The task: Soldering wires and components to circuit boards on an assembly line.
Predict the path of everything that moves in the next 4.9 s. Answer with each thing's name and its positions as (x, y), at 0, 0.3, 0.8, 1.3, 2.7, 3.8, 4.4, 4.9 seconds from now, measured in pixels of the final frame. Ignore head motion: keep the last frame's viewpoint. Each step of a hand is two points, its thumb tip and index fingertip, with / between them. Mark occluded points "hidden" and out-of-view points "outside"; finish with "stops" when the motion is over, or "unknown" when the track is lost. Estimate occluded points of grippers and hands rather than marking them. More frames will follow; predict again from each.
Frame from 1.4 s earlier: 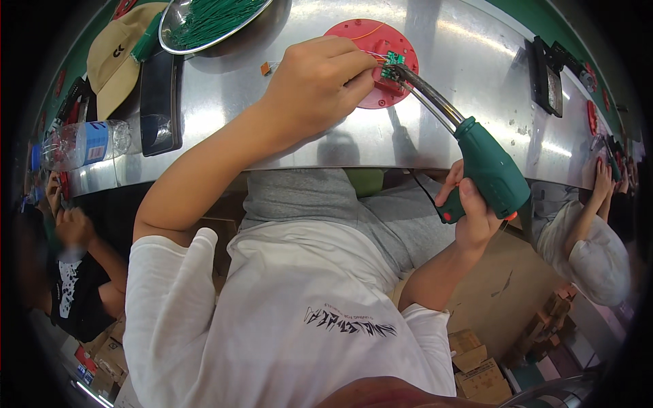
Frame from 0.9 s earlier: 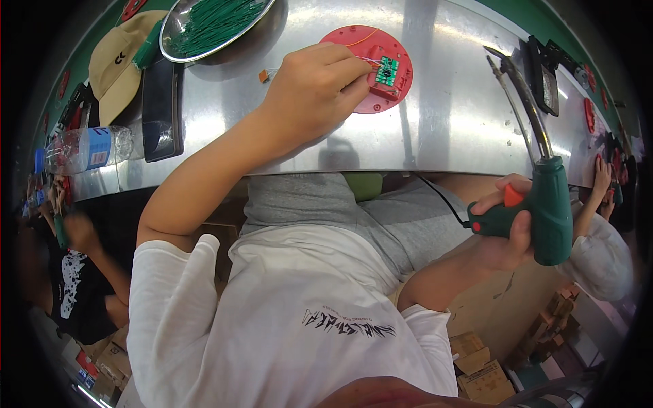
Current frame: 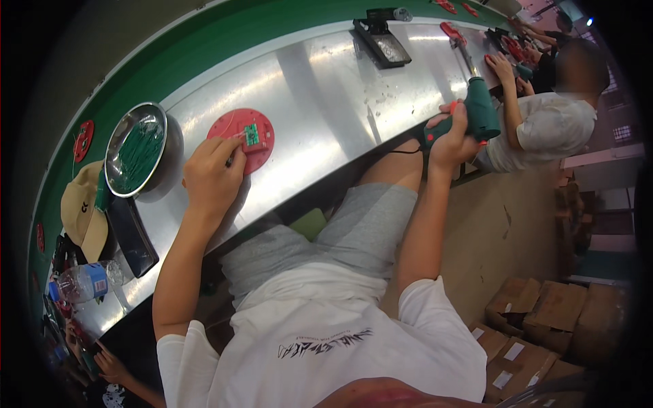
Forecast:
green soldering gun: (480, 105) (504, 106) (556, 74) (423, 90) (413, 86) stops
left hand: (239, 150)/(240, 143) (238, 146)/(237, 143) (242, 146)/(238, 125) (257, 161)/(255, 129) (218, 142)/(211, 142) (128, 134)/(128, 130) (147, 130)/(145, 127) (147, 126)/(144, 127)
right hand: (459, 105)/(455, 101) (484, 106)/(479, 98) (528, 74)/(516, 56) (415, 103)/(394, 95) (404, 95)/(388, 91) stops

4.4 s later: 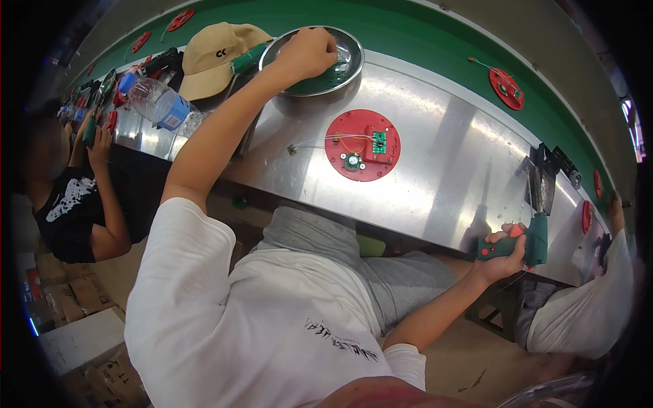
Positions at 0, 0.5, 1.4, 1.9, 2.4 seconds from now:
green soldering gun: (537, 237) (537, 237) (450, 216) (456, 211) (469, 219)
left hand: (332, 54)/(331, 50) (335, 51)/(330, 49) (360, 146)/(360, 140) stops
right hand: (525, 238)/(520, 223) (525, 238)/(519, 222) (426, 231)/(436, 206) (432, 228)/(437, 204) (447, 232)/(458, 200)

